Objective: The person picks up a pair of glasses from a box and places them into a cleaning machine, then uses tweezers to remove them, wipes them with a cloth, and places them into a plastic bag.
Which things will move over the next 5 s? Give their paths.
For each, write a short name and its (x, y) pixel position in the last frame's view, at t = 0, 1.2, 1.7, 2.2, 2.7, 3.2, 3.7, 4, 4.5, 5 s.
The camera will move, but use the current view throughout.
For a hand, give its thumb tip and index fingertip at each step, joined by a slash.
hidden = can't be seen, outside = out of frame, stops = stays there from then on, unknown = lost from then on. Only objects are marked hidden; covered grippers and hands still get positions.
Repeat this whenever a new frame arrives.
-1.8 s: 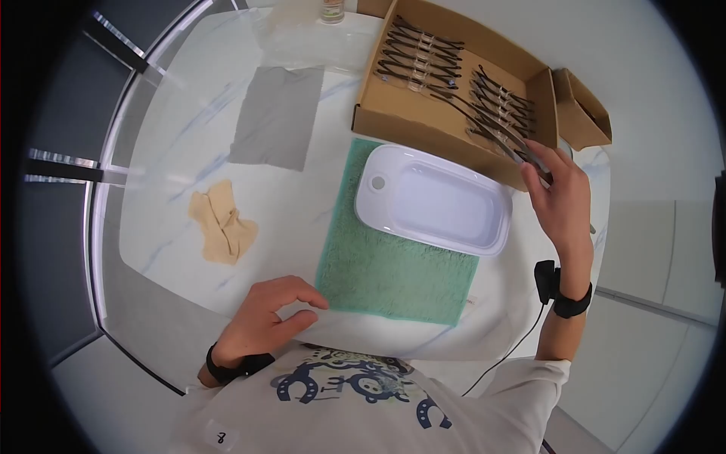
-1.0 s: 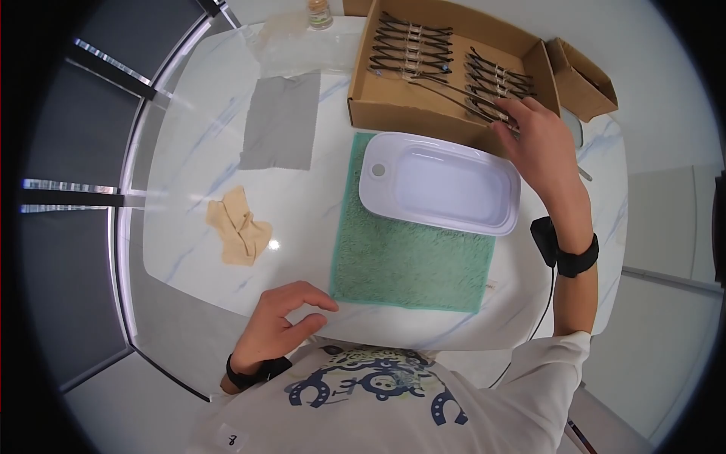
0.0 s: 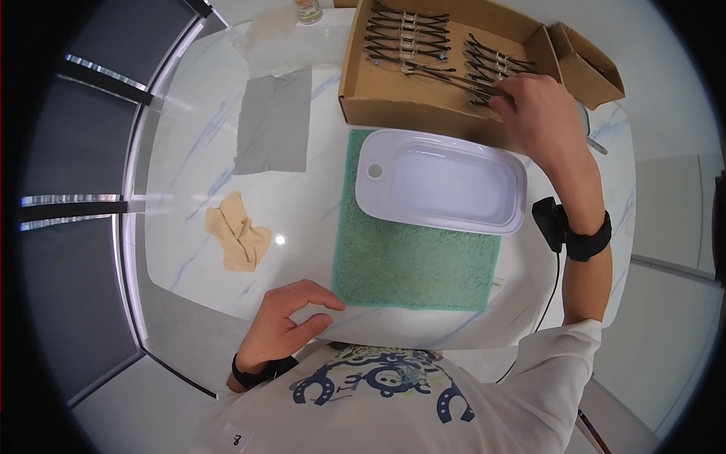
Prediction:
long metal tweezers: (505, 98) (574, 212) (548, 247) (548, 241) (552, 249) (553, 254) (556, 244) (557, 244) (565, 264) (572, 276)
glasses with black temples: (410, 68) (440, 116) (440, 179) (455, 175) (462, 187) (453, 195) (457, 190) (456, 189) (456, 195) (453, 200)
left hand: (320, 320)/(336, 307) (331, 356)/(340, 346) (343, 367)/(354, 357) (352, 366)/(362, 356) (353, 371)/(369, 359) (371, 377)/(383, 361) (377, 377)/(391, 362) (368, 374)/(385, 358) (371, 287)/(393, 258) (370, 223)/(373, 188)
right hand: (500, 99)/(505, 97) (588, 234)/(596, 212) (560, 264)/(566, 244) (555, 256)/(560, 242) (556, 265)/(562, 249) (558, 267)/(562, 249) (565, 253)/(565, 236) (566, 255)/(566, 236) (578, 282)/(585, 258) (578, 294)/(586, 269)

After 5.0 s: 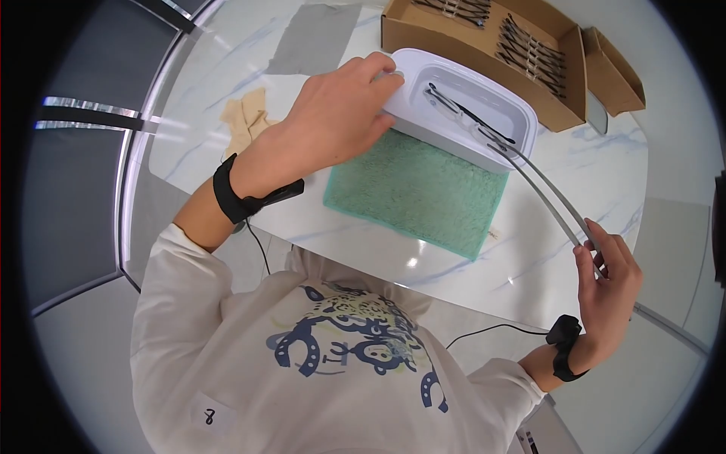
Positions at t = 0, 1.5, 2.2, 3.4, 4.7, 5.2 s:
long metal tweezers: (575, 227) (498, 302) (493, 266) (515, 202) (495, 171) (495, 167)
left hand: (383, 115)/(395, 84) (340, 242)/(369, 215) (299, 216)/(322, 197) (284, 169)/(296, 149) (286, 195)/(287, 171) (277, 205)/(287, 176)
right hand: (579, 248)/(590, 222) (493, 315)/(509, 297) (484, 281)/(498, 262) (506, 222)/(524, 206) (519, 203)/(531, 172) (495, 199)/(544, 154)

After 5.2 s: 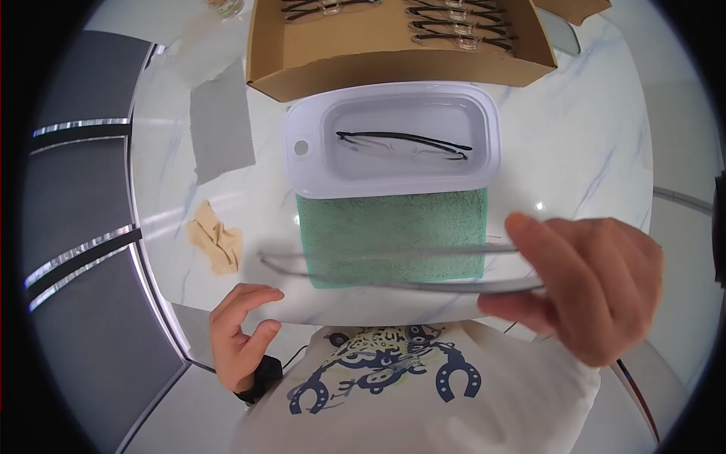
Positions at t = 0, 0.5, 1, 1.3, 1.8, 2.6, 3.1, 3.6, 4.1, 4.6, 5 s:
long metal tweezers: (465, 268) (461, 307) (462, 324) (478, 325) (517, 286) (496, 261) (507, 261) (496, 270) (497, 230) (528, 233) (510, 249)
left hand: (282, 325)/(275, 295) (272, 339)/(266, 309) (276, 342)/(271, 314) (280, 348)/(274, 320) (297, 393)/(264, 404) (358, 443)/(362, 424) (398, 406)/(406, 390) (406, 399)/(416, 380) (378, 409)/(391, 388) (418, 400)/(431, 380) (427, 399)/(445, 379)
right hand: (475, 303)/(532, 220) (465, 325)/(515, 249) (476, 334)/(525, 272) (490, 331)/(545, 277) (500, 308)/(544, 261) (553, 306)/(584, 272) (555, 310)/(574, 264) (530, 320)/(557, 285) (546, 320)/(569, 273) (576, 302)/(590, 259) (575, 299)/(584, 259)

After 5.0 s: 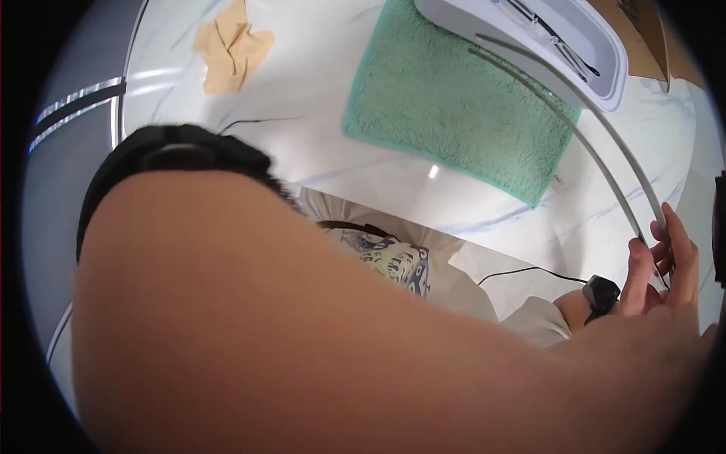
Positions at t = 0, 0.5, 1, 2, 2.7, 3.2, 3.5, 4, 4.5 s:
long metal tweezers: (610, 153) (638, 139) (647, 170) (662, 168) (669, 110) (621, 173) (615, 191) (621, 192) (612, 202)
left hand: (483, 302)/(512, 276) (490, 310)/(525, 280) (491, 330)/(523, 301) (497, 336)/(534, 305) (403, 337)/(469, 295) (451, 319)/(486, 297) (473, 317)/(506, 302) (457, 324)/(493, 306) (479, 345)/(525, 319)
right hand: (656, 232)/(676, 193) (673, 265)/(687, 229) (646, 267)/(686, 218) (669, 224)/(694, 213) (677, 208)/(707, 164) (626, 238)/(649, 222) (614, 235)/(633, 222) (624, 243)/(640, 229) (609, 240)/(639, 232)

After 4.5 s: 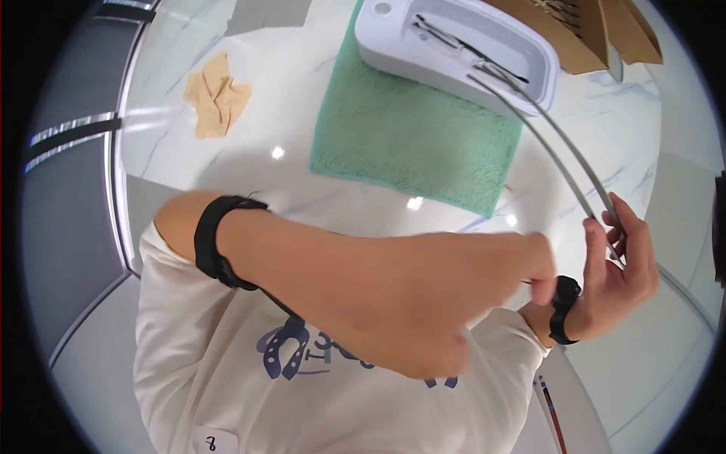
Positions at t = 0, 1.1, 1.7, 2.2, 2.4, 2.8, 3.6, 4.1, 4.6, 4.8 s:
long metal tweezers: (576, 173) (587, 135) (587, 162) (615, 175) (615, 175) (614, 184) (601, 185) (591, 181) (587, 185) (587, 186)
glasses with black temples: (468, 50) (468, 50) (468, 50) (468, 50) (468, 50) (468, 50) (468, 50) (468, 50) (489, 78) (490, 78)
left hand: (429, 345)/(489, 314) (377, 47)/outside (379, 50)/(392, 2) (392, 39)/outside (392, 40)/outside (405, 58)/(414, 10) (391, 65)/(413, 20) (369, 125)/(396, 75) (367, 153)/(388, 116) (395, 239)/(425, 237)
right hand: (582, 215)/(614, 197) (585, 150)/(609, 142) (585, 181)/(609, 172) (612, 197)/(633, 188) (612, 197)/(634, 189) (610, 205)/(632, 196) (595, 206)/(619, 197) (592, 206)/(619, 198) (589, 213)/(617, 207) (589, 214)/(618, 208)

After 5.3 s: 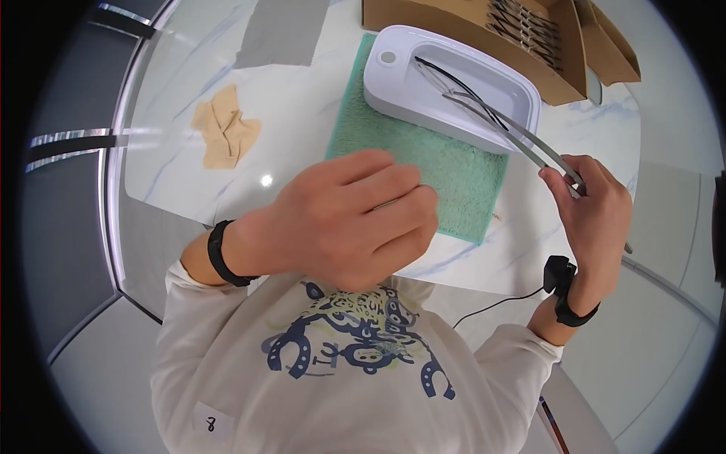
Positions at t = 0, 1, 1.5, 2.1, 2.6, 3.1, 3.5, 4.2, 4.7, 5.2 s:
long metal tweezers: (542, 155) (552, 161) (550, 158) (543, 163) (545, 156) (559, 160) (564, 166) (571, 167) (570, 169) (571, 175)
glasses with black temples: (458, 90) (469, 91) (473, 91) (463, 95) (465, 93) (471, 80) (475, 76) (486, 74) (488, 78) (490, 84)
left hand: (404, 216)/(415, 210) (397, 196)/(411, 192) (399, 196)/(414, 192) (402, 197)/(411, 189) (391, 195)/(406, 189) (381, 202)/(388, 197) (372, 209)/(384, 203) (377, 211)/(384, 207) (376, 212)/(383, 207) (372, 215)/(379, 208)
right hand: (543, 173)/(568, 166) (548, 171)/(567, 168) (549, 169)/(568, 168) (544, 178)/(562, 170) (546, 172)/(564, 165) (569, 185)/(589, 176) (573, 195)/(594, 189) (586, 201)/(605, 197) (579, 199)/(599, 194) (579, 201)/(599, 198)

